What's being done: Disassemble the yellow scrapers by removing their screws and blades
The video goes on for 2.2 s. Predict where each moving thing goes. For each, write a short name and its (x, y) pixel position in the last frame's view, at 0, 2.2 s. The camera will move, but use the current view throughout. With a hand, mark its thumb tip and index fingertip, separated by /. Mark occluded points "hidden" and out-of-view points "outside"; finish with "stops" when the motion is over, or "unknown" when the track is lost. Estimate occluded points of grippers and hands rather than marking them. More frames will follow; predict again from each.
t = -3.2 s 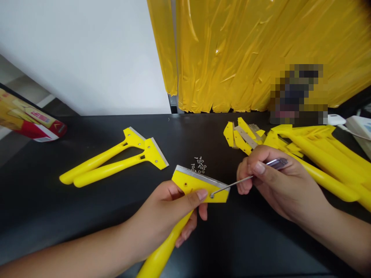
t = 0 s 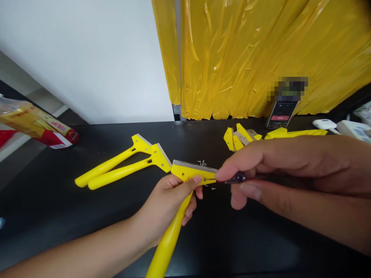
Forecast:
right hand: (234, 193)/(218, 181) (237, 183)/(229, 174)

